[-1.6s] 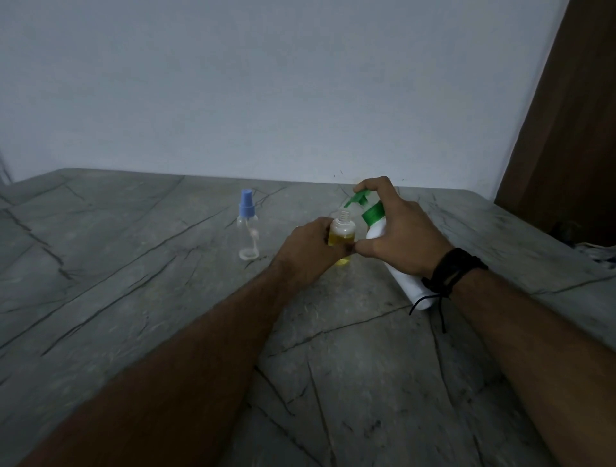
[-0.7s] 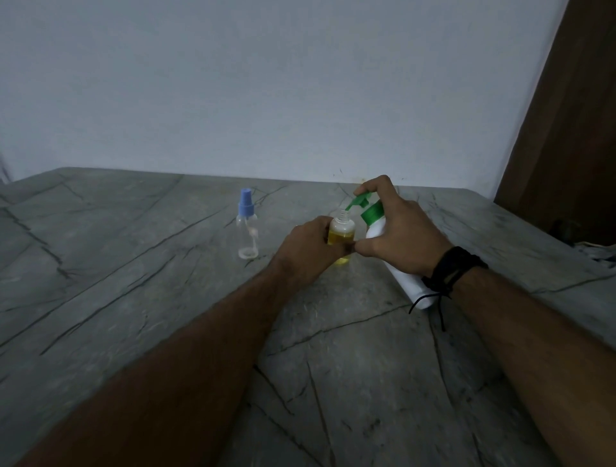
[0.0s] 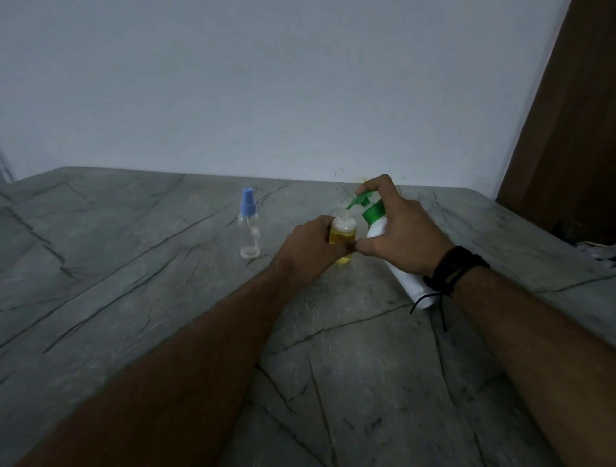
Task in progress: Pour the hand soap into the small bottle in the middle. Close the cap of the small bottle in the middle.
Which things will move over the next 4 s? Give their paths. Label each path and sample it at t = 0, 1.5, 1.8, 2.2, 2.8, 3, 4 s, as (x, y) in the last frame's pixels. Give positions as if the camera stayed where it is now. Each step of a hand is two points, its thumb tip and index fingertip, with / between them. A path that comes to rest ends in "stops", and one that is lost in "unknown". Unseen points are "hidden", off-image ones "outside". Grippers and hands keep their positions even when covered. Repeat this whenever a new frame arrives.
white soap bottle with green pump: (395, 256) (407, 236) (404, 223) (397, 215) stops
white spray cap with tube: hidden hidden hidden (323, 254) (321, 250) (321, 251) (299, 146)
left hand: (358, 242)/(342, 224) (366, 243)/(341, 218) (360, 223)/(329, 204) (311, 222)/(320, 207) (318, 249)/(328, 238) (316, 251)/(326, 240) (304, 149)/(291, 146)
right hand: (355, 245)/(357, 194) (373, 207)/(401, 185) (373, 197)/(414, 174) (361, 191)/(410, 165) (402, 190)/(443, 166) (375, 223)/(398, 189) (329, 241)/(363, 197)

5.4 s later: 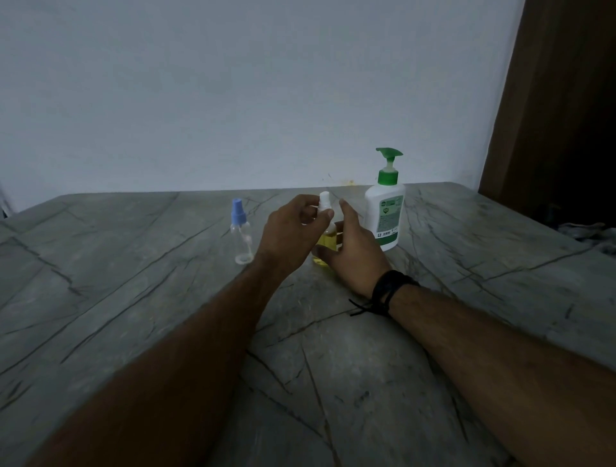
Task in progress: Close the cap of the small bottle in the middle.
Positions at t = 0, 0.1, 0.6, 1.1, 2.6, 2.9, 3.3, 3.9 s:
left hand: (329, 208)/(318, 197) (329, 209)/(317, 196) (328, 210)/(321, 201) (331, 209)/(325, 208) (331, 210)/(317, 197) (336, 213)/(319, 197) (331, 211)/(314, 194) (333, 215)/(315, 200)

